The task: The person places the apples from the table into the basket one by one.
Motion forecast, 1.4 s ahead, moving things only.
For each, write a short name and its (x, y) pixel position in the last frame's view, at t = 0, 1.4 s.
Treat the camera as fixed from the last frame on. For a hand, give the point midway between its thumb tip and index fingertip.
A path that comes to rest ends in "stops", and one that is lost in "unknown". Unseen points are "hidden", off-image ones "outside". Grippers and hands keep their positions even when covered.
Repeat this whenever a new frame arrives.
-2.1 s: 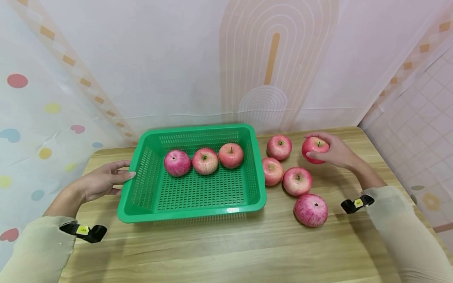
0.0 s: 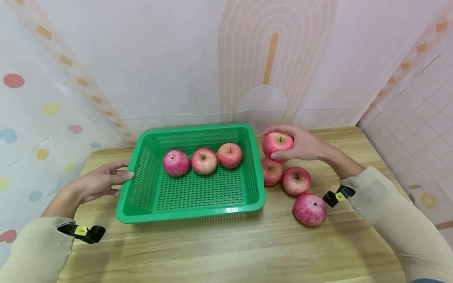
red apple: (277, 146) (245, 147)
right hand: (256, 146) (224, 150)

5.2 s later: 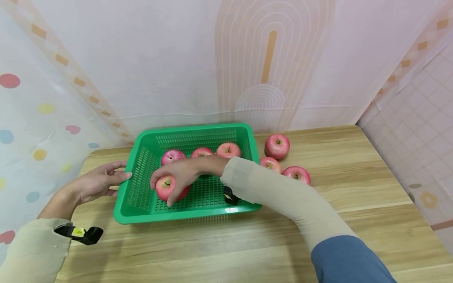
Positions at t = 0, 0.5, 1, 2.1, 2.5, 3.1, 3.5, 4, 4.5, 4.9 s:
right hand: (151, 197) (155, 200) (153, 203) (147, 201) (139, 195) (138, 194) (148, 194) (162, 187) unknown

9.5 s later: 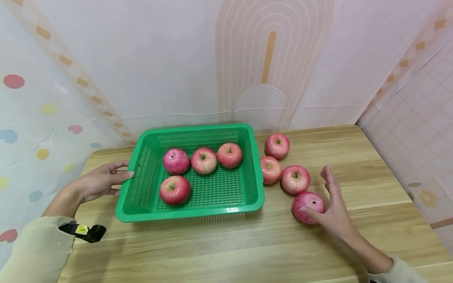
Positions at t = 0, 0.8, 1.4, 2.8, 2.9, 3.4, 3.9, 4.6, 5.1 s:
mottled magenta apple: (309, 208) (309, 208) (307, 206) (311, 206) (311, 205) (313, 197) (308, 183) (298, 162) (283, 155)
right hand: (301, 186) (296, 192) (295, 192) (291, 197) (291, 197) (292, 189) (287, 177) (279, 155) (264, 150)

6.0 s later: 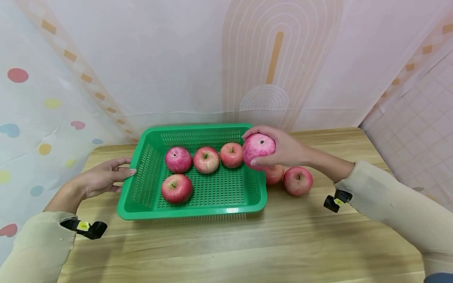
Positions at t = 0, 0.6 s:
mottled magenta apple: (259, 150) (243, 152)
right hand: (237, 151) (222, 155)

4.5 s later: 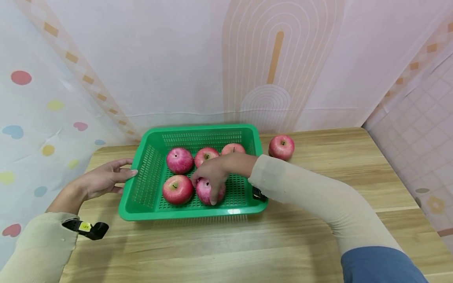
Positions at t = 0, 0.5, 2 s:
right hand: (195, 195) (195, 197) (184, 177)

